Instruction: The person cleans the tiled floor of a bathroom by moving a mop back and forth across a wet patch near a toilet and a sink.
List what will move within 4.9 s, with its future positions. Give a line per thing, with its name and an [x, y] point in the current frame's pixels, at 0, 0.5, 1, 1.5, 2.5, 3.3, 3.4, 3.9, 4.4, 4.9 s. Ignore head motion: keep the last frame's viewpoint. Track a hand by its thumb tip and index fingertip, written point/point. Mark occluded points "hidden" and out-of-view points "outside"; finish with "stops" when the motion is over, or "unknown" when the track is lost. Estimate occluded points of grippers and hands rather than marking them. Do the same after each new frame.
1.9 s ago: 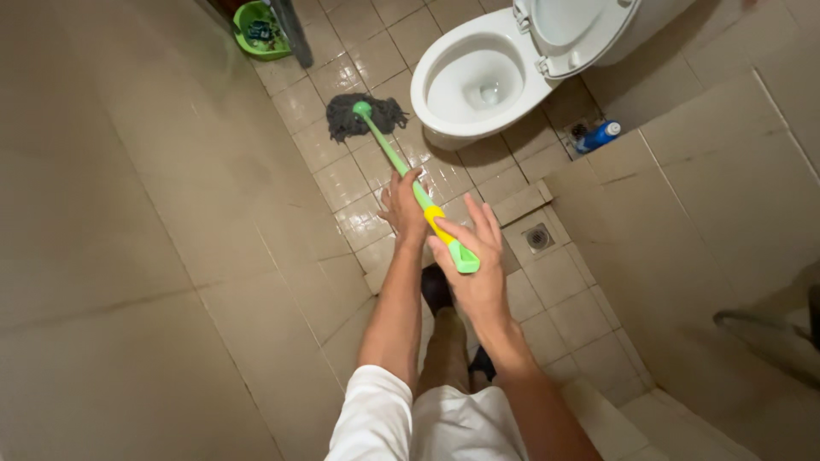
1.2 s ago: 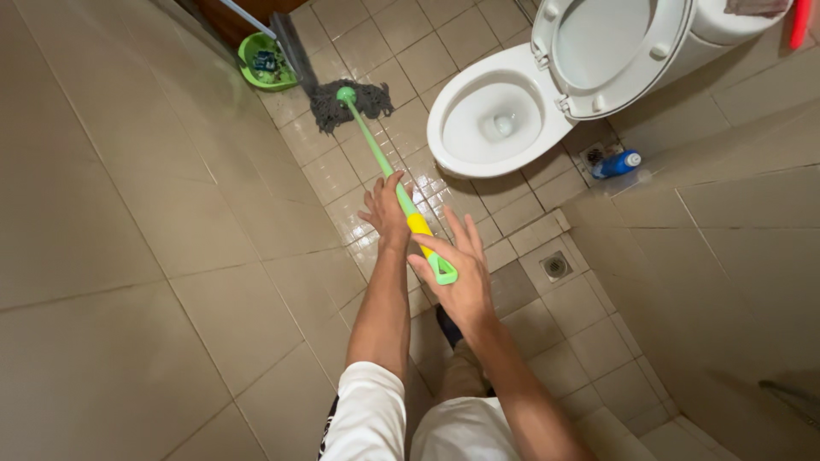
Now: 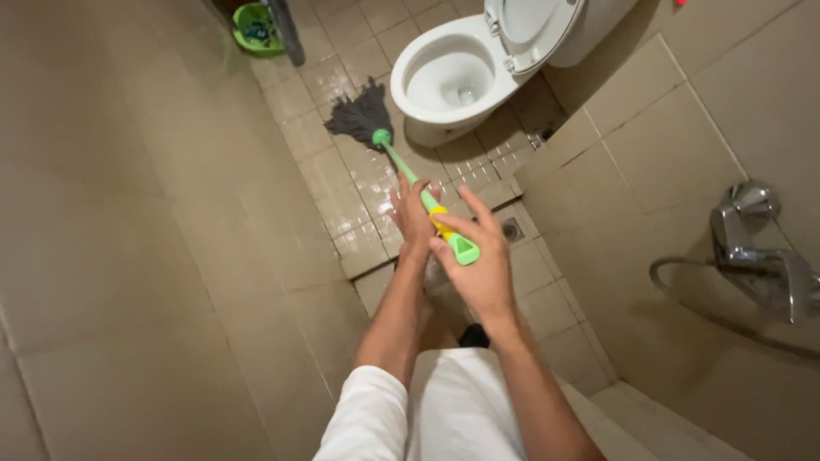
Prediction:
green-handled mop with grey strings: [413, 179] [448, 254] [475, 244] [463, 153] [387, 44] [398, 54] [401, 65] [435, 136] [484, 218] [543, 233]
left hand: [434, 194]/[428, 182] [483, 246]/[477, 238] [481, 230]/[482, 218] [477, 166]/[480, 154] [405, 80]/[398, 72] [420, 88]/[412, 82] [425, 98]/[418, 89] [458, 159]/[451, 150] [508, 228]/[506, 213] [560, 241]/[560, 221]
right hand: [433, 244]/[436, 218] [498, 306]/[497, 281] [510, 288]/[510, 262] [507, 177]/[508, 160] [400, 81]/[407, 65] [423, 86]/[430, 75] [434, 97]/[438, 85] [489, 164]/[491, 151] [581, 236]/[597, 209] [660, 249]/[687, 205]

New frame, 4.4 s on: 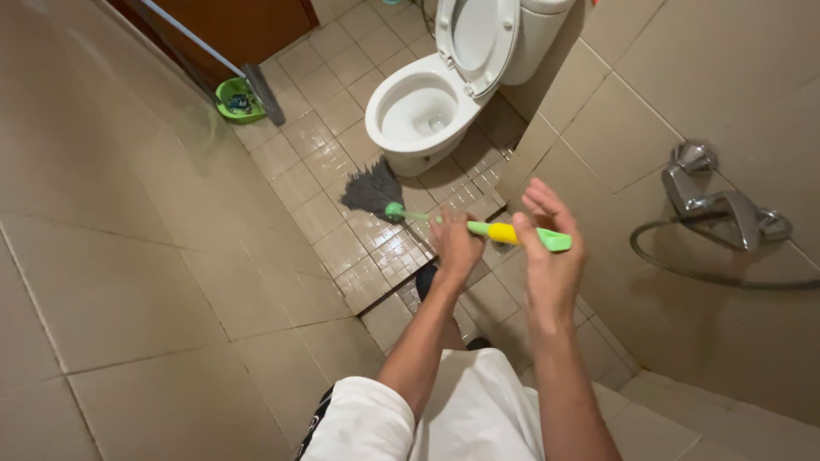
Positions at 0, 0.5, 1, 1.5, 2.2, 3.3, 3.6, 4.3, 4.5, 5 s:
green-handled mop with grey strings: [446, 222] [501, 225] [512, 172] [504, 131] [510, 94] [566, 31] [570, 21] [452, 110] [419, 139] [407, 166]
left hand: [479, 230]/[474, 217] [529, 233]/[526, 215] [527, 187]/[525, 171] [515, 158]/[515, 141] [522, 122]/[512, 112] [571, 67]/[562, 65] [560, 71]/[554, 46] [449, 157]/[437, 118] [421, 178]/[407, 151] [411, 196]/[389, 181]
right hand: [517, 216]/[527, 191] [587, 215]/[599, 172] [582, 132]/[589, 89] [554, 55]/[562, 4] outside outside outside [500, 25]/outside [454, 66]/[437, 2] [427, 102]/[401, 46]

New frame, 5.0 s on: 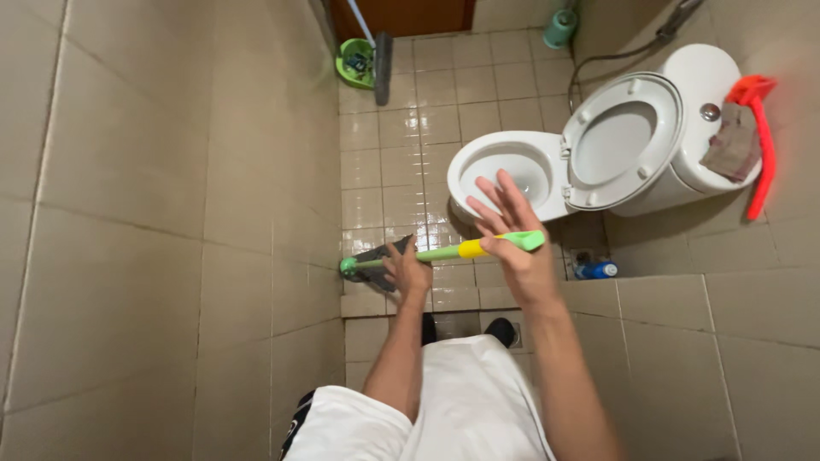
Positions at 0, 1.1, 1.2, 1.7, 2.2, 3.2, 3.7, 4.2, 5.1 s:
green-handled mop with grey strings: [436, 254] [656, 248] [673, 246] [688, 238] [587, 244] [436, 246] [459, 249] [552, 219] [664, 220]
left hand: [425, 262]/[415, 235] [620, 262]/[625, 244] [639, 255]/[641, 241] [638, 252]/[651, 233] [549, 265]/[560, 238] [427, 259]/[413, 217] [446, 259]/[437, 225] [526, 231]/[529, 206] [641, 227]/[627, 208]
right hand: [486, 246]/[498, 173] [800, 243]/[808, 173] [803, 240]/[811, 169] outside [701, 234]/[726, 168] [488, 227]/[524, 151] [526, 239]/[540, 169] [647, 217]/[665, 149] [723, 202]/[728, 150]

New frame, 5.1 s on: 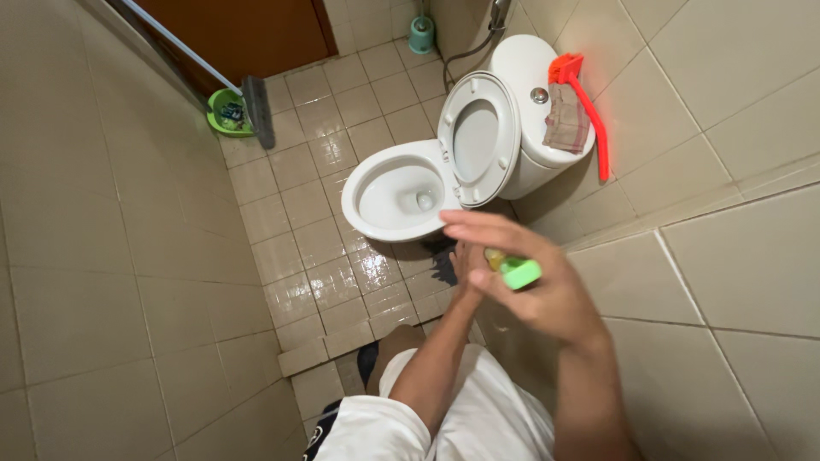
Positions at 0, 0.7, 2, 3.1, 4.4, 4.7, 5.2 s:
green-handled mop with grey strings: [492, 259] [416, 276] [309, 350] [476, 338] [390, 329] [330, 337] [266, 318]
left hand: [506, 246]/[492, 229] [418, 283]/[424, 265] [336, 338]/[327, 315] [479, 318]/[478, 295] [407, 318]/[411, 295] [358, 328]/[358, 303] [307, 307]/[300, 287]
right hand: [472, 280]/[451, 237] [452, 272]/[454, 230] [300, 362]/[314, 289] [513, 394]/[492, 334] [415, 370]/[404, 335] [338, 371]/[318, 339] [247, 366]/[225, 346]

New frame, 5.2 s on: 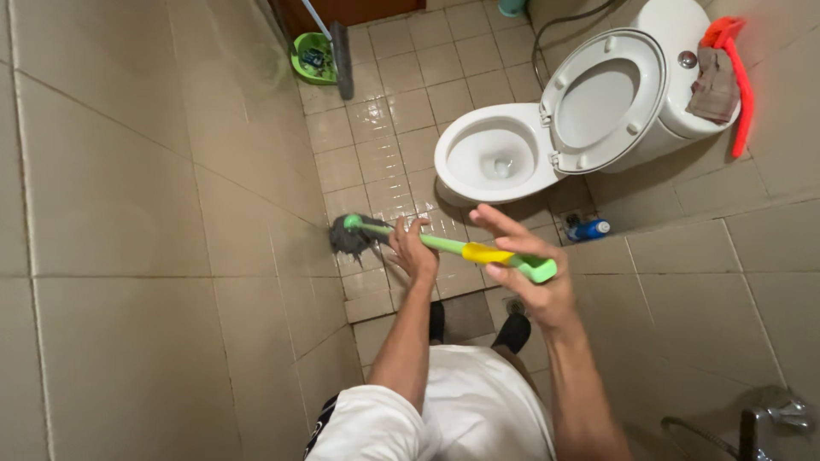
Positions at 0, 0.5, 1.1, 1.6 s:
green-handled mop with grey strings: [436, 242] [405, 218] [440, 247] [491, 291]
left hand: [434, 246]/[431, 225] [405, 216]/[403, 203] [440, 247]/[436, 226] [480, 282]/[482, 259]
right hand: [491, 273]/[501, 243] [437, 278]/[427, 254] [494, 271]/[492, 235] [578, 359]/[596, 320]

